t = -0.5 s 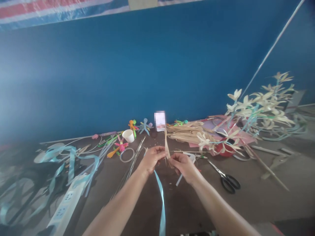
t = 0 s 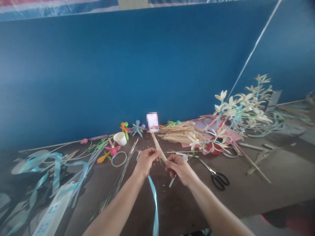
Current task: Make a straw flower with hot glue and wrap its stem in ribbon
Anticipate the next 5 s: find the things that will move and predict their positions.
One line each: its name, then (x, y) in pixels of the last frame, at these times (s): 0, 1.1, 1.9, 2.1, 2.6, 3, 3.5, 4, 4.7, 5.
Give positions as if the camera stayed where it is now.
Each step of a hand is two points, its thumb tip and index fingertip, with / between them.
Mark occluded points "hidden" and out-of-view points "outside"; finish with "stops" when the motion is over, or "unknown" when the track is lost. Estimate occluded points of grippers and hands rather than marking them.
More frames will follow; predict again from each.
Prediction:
flat beige straw strip: (159, 150) (153, 159) (157, 165) (158, 163) (153, 158) (152, 157) (154, 159) (155, 158) (162, 159) (164, 154)
black-handled scissors: (215, 175) (215, 175) (215, 175) (215, 175) (216, 176) (219, 182) (172, 190) (173, 191) (175, 183) (175, 170)
left hand: (160, 152)/(160, 155) (156, 160)/(158, 165) (159, 167)/(161, 172) (165, 173)/(166, 175) (154, 165)/(155, 167) (153, 166)/(153, 167) (153, 170)/(153, 171) (152, 170)/(153, 173) (157, 170)/(157, 171) (160, 160)/(159, 161)
right hand: (166, 161)/(169, 164) (172, 177)/(169, 180) (164, 178)/(167, 180) (165, 176)/(169, 181) (221, 180)/(223, 179) (224, 191)/(225, 190) (175, 198)/(178, 200) (175, 196)/(179, 201) (176, 188)/(181, 192) (175, 172)/(181, 177)

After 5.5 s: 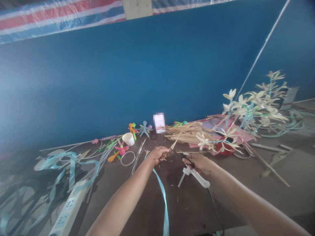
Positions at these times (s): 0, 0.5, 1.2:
flat beige straw strip: (172, 147) (171, 147) (163, 153)
left hand: (170, 151)/(169, 153) (169, 150)/(168, 151) (163, 150)/(164, 151)

